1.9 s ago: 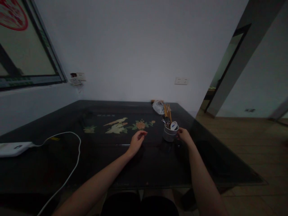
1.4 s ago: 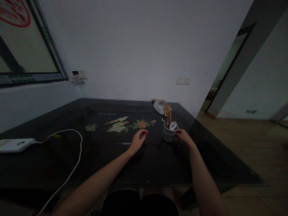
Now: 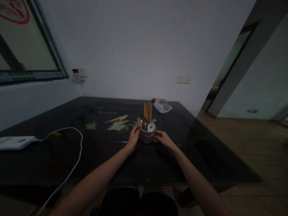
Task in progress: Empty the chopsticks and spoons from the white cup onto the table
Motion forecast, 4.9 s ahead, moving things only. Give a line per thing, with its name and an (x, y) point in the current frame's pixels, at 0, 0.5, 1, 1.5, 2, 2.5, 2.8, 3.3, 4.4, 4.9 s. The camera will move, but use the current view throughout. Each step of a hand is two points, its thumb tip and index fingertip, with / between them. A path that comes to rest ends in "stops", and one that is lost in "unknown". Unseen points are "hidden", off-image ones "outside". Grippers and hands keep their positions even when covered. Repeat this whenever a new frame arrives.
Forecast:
wooden chopsticks and metal spoon: (143, 118) (142, 119) (142, 120) (142, 120) (142, 120) (142, 120) (142, 120) (141, 120) (138, 111) (118, 116)
left hand: (140, 129)/(141, 128) (138, 126)/(140, 125) (139, 124)/(141, 123) (145, 124)/(146, 124) (146, 122)/(146, 124) (145, 124)/(146, 124) (146, 124)/(147, 123) (144, 122)/(145, 124) (141, 112)/(139, 117) (120, 108)/(118, 114)
right hand: (154, 137)/(150, 133) (152, 137)/(149, 134) (152, 140)/(149, 133) (151, 142)/(149, 132) (151, 142)/(149, 133) (150, 143)/(149, 132) (148, 143)/(149, 131) (146, 143)/(149, 129) stops

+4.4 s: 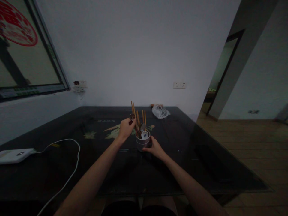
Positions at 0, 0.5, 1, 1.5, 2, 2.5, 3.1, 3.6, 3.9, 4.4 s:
wooden chopsticks and metal spoon: (134, 119) (114, 124) (111, 142) (111, 143) (106, 140) (99, 139) (100, 139) (105, 146) (106, 146) (108, 145)
left hand: (136, 119)/(135, 124) (116, 116)/(115, 122) (115, 134)/(111, 140) (114, 136)/(112, 139) (110, 132)/(108, 137) (106, 128)/(103, 136) (105, 129)/(103, 134) (115, 136)/(112, 139) (118, 137)/(113, 140) (114, 137)/(112, 139)

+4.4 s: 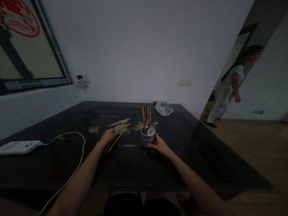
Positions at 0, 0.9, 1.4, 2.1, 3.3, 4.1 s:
left hand: (118, 132)/(116, 134) (129, 123)/(129, 125) (145, 126)/(145, 123) (148, 127)/(148, 125) (145, 129)/(146, 127) (146, 131)/(146, 128)
right hand: (148, 145)/(150, 134) (154, 145)/(154, 132) (153, 129)/(153, 127) (149, 128)/(149, 128) (148, 130)/(150, 129) (147, 129)/(153, 121)

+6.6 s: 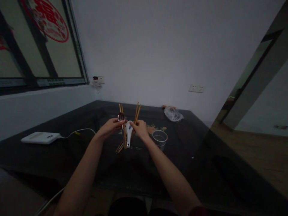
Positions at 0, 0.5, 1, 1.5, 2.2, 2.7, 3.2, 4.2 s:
white cup: (159, 140) (159, 140) (159, 140) (159, 140) (159, 140) (159, 140) (160, 140) (108, 127)
wooden chopsticks and metal spoon: (123, 125) (119, 133) (117, 136) (120, 135) stops
wooden chopsticks and white spoon: (132, 127) (127, 133) (123, 137) stops
left hand: (125, 121)/(126, 122) (124, 128)/(123, 131) (120, 132)/(119, 134) (121, 131)/(118, 131) (122, 130)/(121, 128) (137, 132)/(140, 129) (161, 152)/(158, 137) (113, 131)/(105, 127)

